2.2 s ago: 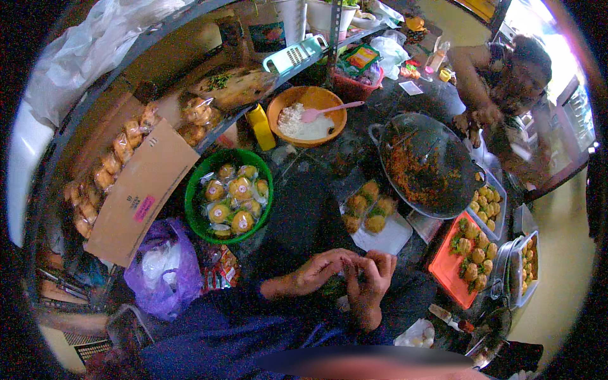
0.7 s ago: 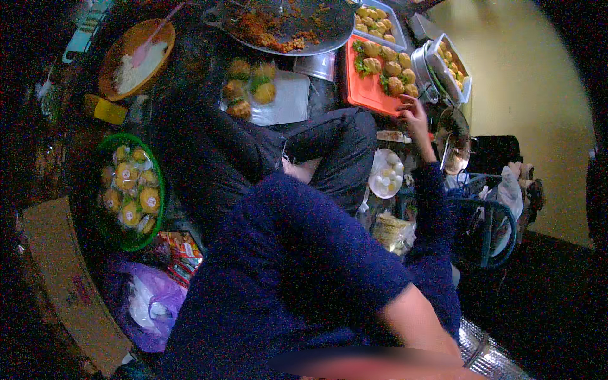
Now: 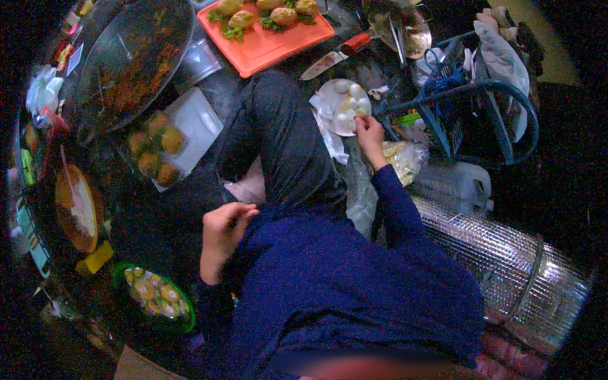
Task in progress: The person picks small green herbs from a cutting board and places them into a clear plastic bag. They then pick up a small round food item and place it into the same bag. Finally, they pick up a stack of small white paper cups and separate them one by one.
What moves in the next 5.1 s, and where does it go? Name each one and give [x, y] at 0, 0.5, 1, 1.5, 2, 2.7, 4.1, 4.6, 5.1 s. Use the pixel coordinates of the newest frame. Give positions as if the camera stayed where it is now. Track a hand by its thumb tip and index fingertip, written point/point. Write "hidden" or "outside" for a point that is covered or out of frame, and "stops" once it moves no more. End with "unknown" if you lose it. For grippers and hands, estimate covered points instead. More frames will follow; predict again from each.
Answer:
left hand: [251, 211]/[247, 208] [242, 145]/[227, 117] [241, 172]/[231, 175] [234, 214]/[230, 209] [217, 211]/[213, 205] [230, 219]/[227, 214] [100, 126]/[103, 123] [109, 120]/[110, 119] [108, 124]/[111, 123]
right hand: [358, 123]/[355, 118] [263, 136]/[257, 127] [302, 99]/[298, 91] [272, 95]/[279, 86] [265, 78]/[274, 71] [263, 79]/[276, 70] outside outside outside

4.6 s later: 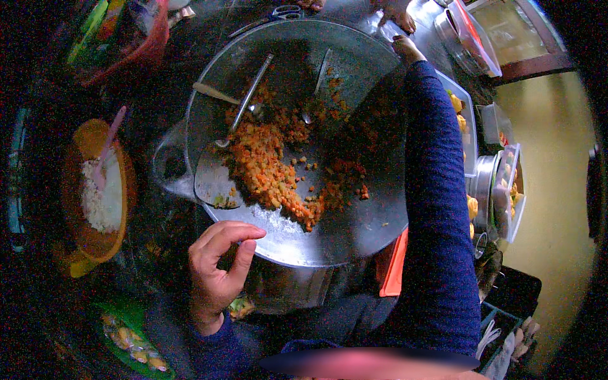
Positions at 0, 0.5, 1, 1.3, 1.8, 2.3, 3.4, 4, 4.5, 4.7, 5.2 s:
stack of white paper cups: hidden hidden [445, 39] [419, 291] [362, 354] [353, 354] [347, 351] [342, 371] [342, 371] [342, 372] [343, 359]
clear plastic cup wrapper: hidden hidden [447, 28] [420, 277] [364, 345] [354, 344] [320, 360] [326, 375] [323, 373] stops
left hand: [253, 237]/[255, 233] [240, 221]/[244, 219] [254, 216]/[257, 212] [245, 226]/[253, 219] [339, 345]/[342, 333] [345, 355]/[352, 342] [321, 362]/[323, 339] [336, 374]/[347, 350] [338, 372]/[347, 350] [339, 371]/[349, 350] [343, 364]/[347, 337]
right hand: [383, 44]/[386, 38] [395, 28]/[423, 27] [441, 44]/[445, 32] [408, 305]/[433, 263] [372, 354]/[377, 344] [364, 351]/[368, 348] [361, 349]/[365, 349] [329, 379]/[340, 371] outside/[334, 371] outside/[336, 370] [340, 368]/[345, 365]

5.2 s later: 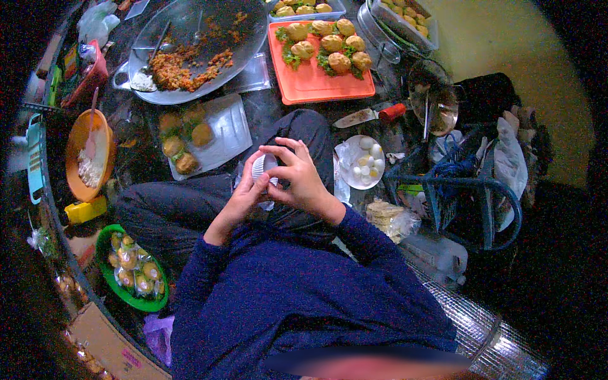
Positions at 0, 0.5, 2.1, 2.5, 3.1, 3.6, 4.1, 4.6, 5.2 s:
stack of white paper cups: [265, 170] [260, 169] [262, 174] [256, 176] [258, 175] [248, 168] [247, 165] [247, 171] [267, 168]
white fluted paper cup: hidden hidden hidden hidden hidden hidden [266, 156] [317, 81] [318, 82]
left hand: [265, 172]/[262, 149] [267, 176]/[260, 150] [251, 173]/[264, 147] [250, 174]/[261, 146] [248, 174]/[265, 152] [257, 171]/[250, 143] [260, 173]/[252, 145] [253, 173]/[250, 147] [264, 164]/[274, 144]
right hand: [269, 183]/[270, 175] [271, 182]/[276, 174] [261, 191]/[260, 170] [261, 186]/[256, 173] [259, 189]/[257, 170] [264, 182]/[260, 172] [290, 153]/[292, 147] [316, 96]/[322, 91] [269, 188]/[264, 171]

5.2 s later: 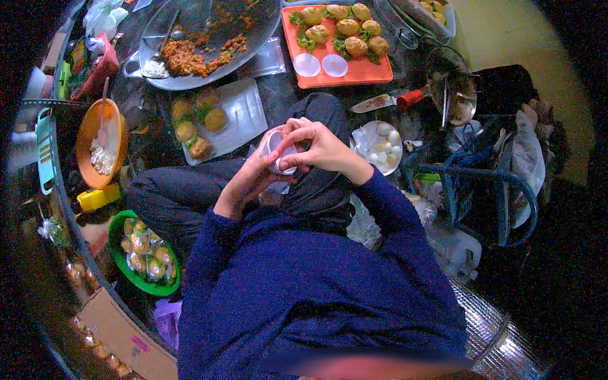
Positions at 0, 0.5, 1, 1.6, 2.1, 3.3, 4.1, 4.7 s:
stack of white paper cups: [281, 152] [279, 152] [272, 151] [280, 145] [282, 147] [274, 149] [265, 145] [277, 144]
left hand: [277, 148]/[289, 128] [275, 151]/[288, 128] [279, 154]/[277, 126] [277, 147]/[283, 119] [283, 153]/[287, 114] [287, 163]/[277, 118] [273, 152]/[268, 120] [273, 141]/[281, 120]
right hand: [282, 173]/[278, 156] [279, 171]/[276, 156] [280, 164]/[282, 158] [282, 147]/[280, 153] [280, 143]/[277, 147] [283, 160]/[279, 152] [368, 72]/[373, 71] [287, 142]/[288, 137]

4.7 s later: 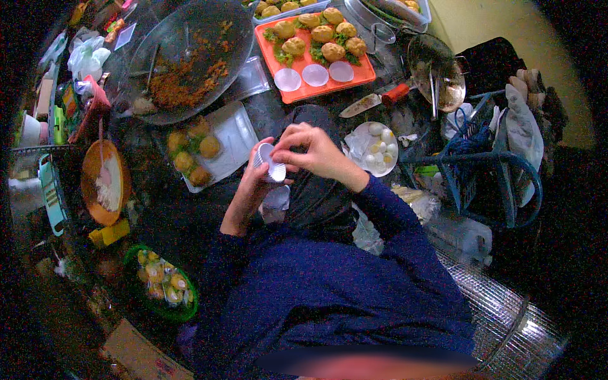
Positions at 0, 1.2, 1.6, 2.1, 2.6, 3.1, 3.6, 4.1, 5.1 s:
stack of white paper cups: [270, 162] [266, 168] [264, 164] [271, 165] [316, 145] [301, 146] [300, 156] stops
white fluted paper cup: hidden hidden hidden hidden [288, 170] [281, 168] [242, 160] stops
left hand: [265, 160]/[271, 138] [262, 162]/[273, 138] [275, 167]/[265, 136] [283, 172]/[272, 141] [296, 178]/[295, 144] [288, 164]/[286, 145] stops
right hand: [279, 160]/[279, 154] [270, 173]/[266, 166] [274, 175]/[278, 173] [283, 176]/[290, 171] [331, 146]/[334, 146] [311, 155]/[316, 152] [296, 165]/[297, 158] [294, 160]/[297, 154] [294, 157]/[295, 152]

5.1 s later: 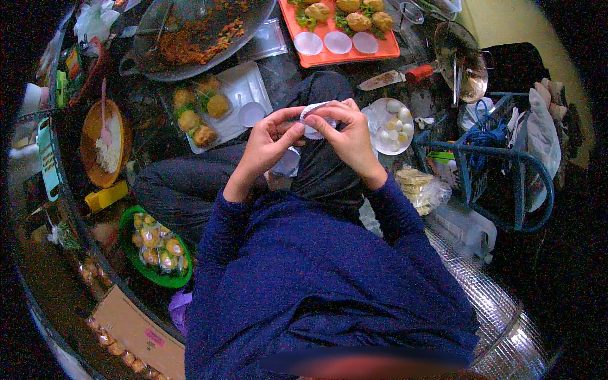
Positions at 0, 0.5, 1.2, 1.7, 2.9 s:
stack of white paper cups: [316, 120] [312, 116] [309, 117] [307, 113] [292, 102]
left hand: [302, 126]/[306, 110] [301, 126]/[302, 108] [295, 120]/[297, 103] [297, 124]/[294, 104] [276, 108]/[274, 94]
right hand: [310, 121]/[311, 116] [315, 120]/[314, 108] [309, 122]/[310, 113] [306, 119]/[309, 115] [352, 46]/[355, 44]

